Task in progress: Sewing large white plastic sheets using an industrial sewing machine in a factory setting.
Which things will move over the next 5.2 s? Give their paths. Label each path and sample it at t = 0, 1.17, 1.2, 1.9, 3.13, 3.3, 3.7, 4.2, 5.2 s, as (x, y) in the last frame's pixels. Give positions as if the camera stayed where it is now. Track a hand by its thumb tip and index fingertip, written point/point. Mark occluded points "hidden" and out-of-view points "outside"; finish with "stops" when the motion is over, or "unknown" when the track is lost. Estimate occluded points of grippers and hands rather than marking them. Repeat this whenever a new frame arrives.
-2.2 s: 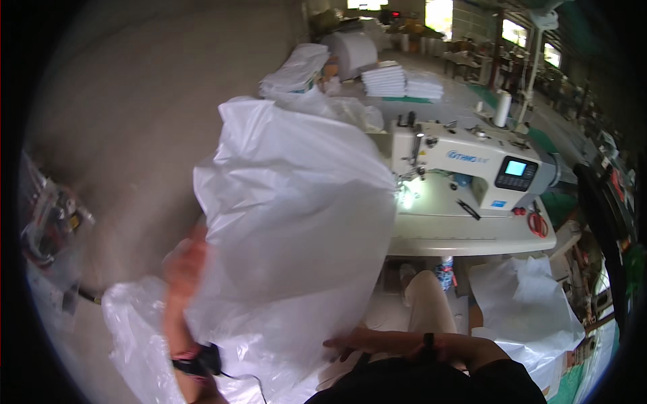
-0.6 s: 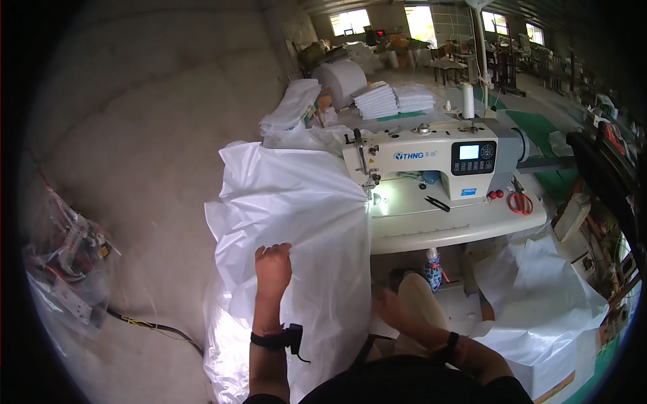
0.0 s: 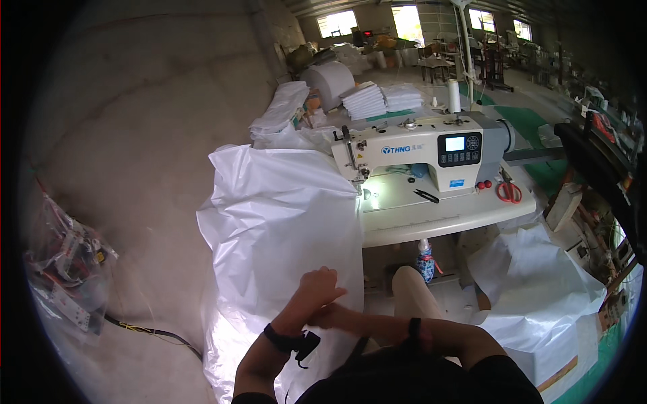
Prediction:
left hand: (341, 284)/(332, 278) (325, 294)/(323, 291) (326, 296)/(324, 293) (313, 285)/(310, 287) (333, 292)/(331, 291) (325, 295)/(322, 294) (322, 298)/(317, 298) (341, 311)/(339, 300) (329, 323)/(330, 315)
right hand: (310, 321)/(308, 320) (341, 299)/(350, 300) (341, 299)/(349, 299) (353, 290)/(363, 299) (350, 284)/(348, 285) (329, 311)/(330, 308) (304, 365)/(302, 363) (338, 355)/(348, 350) (333, 376)/(325, 373)

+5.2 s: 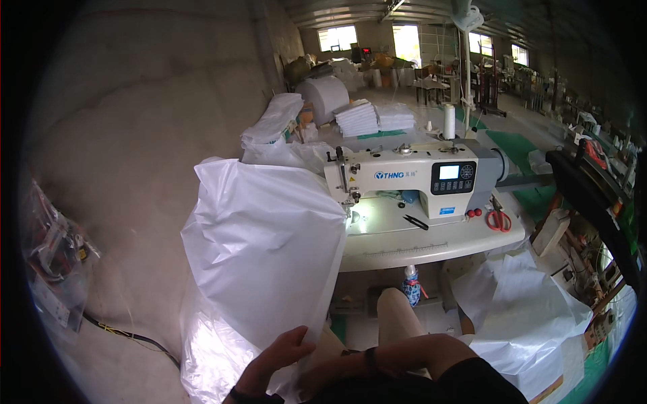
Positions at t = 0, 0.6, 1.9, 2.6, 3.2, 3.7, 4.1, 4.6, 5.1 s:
large white plastic sheet: (268, 261) (275, 256) (276, 243) (276, 242) (271, 237) (267, 238) (259, 219) (267, 217) (275, 239)
left hand: (313, 346)/(314, 337) (351, 358)/(349, 355) (341, 304)/(338, 305) (293, 271)/(285, 260) (280, 236)/(269, 227) (281, 281)/(272, 270) (257, 267)/(251, 256) (253, 244)/(251, 232) (248, 252)/(246, 238)
right hand: (316, 397)/(307, 393) (351, 230)/(357, 230) (351, 271)/(359, 251) (352, 255)/(355, 242) (352, 242)/(357, 235) (331, 300)/(327, 301) (300, 262)/(296, 257) (272, 243)/(274, 239) (329, 340)/(329, 345)

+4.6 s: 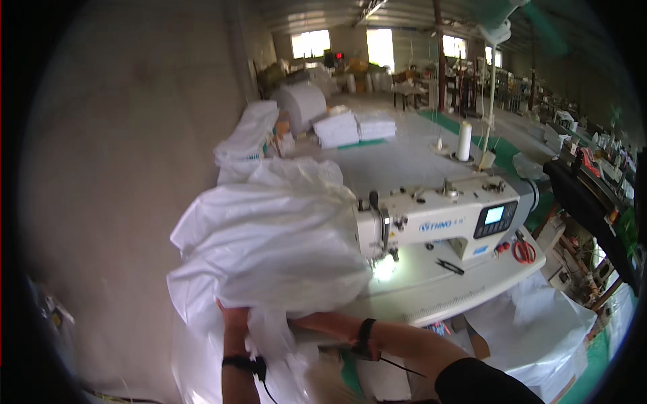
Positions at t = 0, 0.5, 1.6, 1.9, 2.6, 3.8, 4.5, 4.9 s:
large white plastic sheet: (268, 273) (283, 303) (314, 317) (309, 313) (301, 311) (298, 311) (286, 292) (282, 283)
left hand: (252, 302)/(246, 287) (249, 316)/(243, 297) (373, 352)/(362, 345) (389, 343)/(381, 345) (385, 305)/(383, 316) (326, 339)/(313, 320) (290, 309)/(281, 293) (285, 291)/(279, 278)
right hand: (287, 316)/(284, 306) outside (397, 341)/(385, 341) (399, 341)/(400, 342) (398, 356)/(397, 332) (399, 326)/(398, 308) (378, 307)/(380, 290) (372, 286)/(375, 278)

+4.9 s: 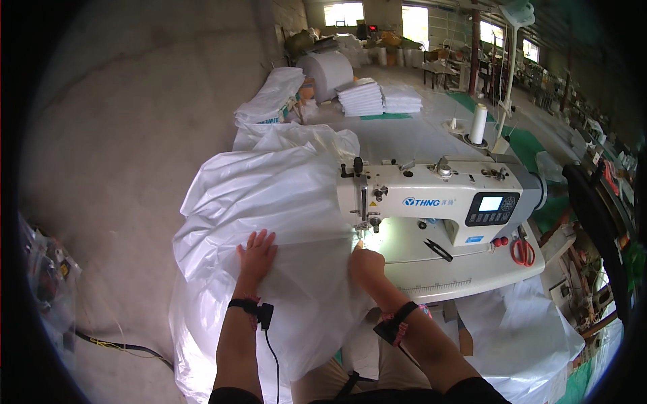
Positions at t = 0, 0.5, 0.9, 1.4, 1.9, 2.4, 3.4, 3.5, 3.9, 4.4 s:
large white plastic sheet: (271, 240) (255, 260) (270, 249) (275, 268) (273, 287) (283, 295) (280, 303) (274, 297) (275, 288) (273, 273)
left hand: (274, 249)/(271, 235) (288, 284)/(275, 269) (275, 260)/(268, 245) (271, 267)/(266, 261) (341, 350)/(328, 345) (370, 378)/(363, 378) (305, 387)/(307, 377) (262, 377)/(267, 368) (196, 364)/(203, 356) (157, 361)/(163, 352)
right hand: (357, 256)/(363, 248) (369, 333)/(369, 324) (331, 367)/(322, 356) (353, 369)/(355, 369) (361, 361)/(354, 364) (370, 359)/(359, 363) (383, 377)/(377, 361) (371, 379)/(365, 364) (368, 378)/(362, 360) (365, 334)/(362, 317)

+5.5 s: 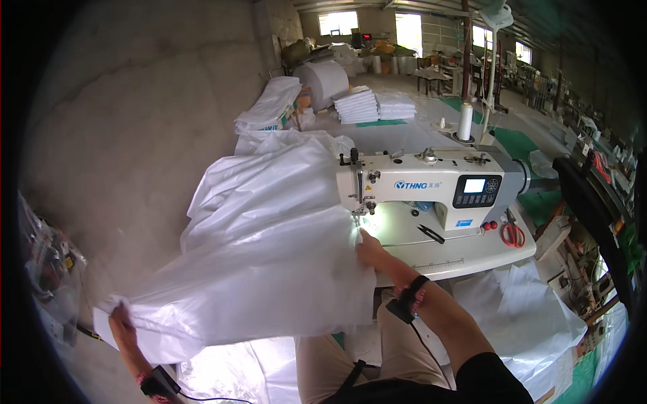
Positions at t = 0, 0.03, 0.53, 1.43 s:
large white plastic sheet: (271, 242) (271, 241) (281, 244) (299, 256)
left hand: (113, 306)/(113, 298) (112, 306)/(111, 297) (187, 304)/(169, 295) (367, 329)/(367, 322)
right hand: (360, 248)/(359, 236) (361, 247)/(364, 235) (378, 302)/(370, 304) (387, 320)/(375, 321)

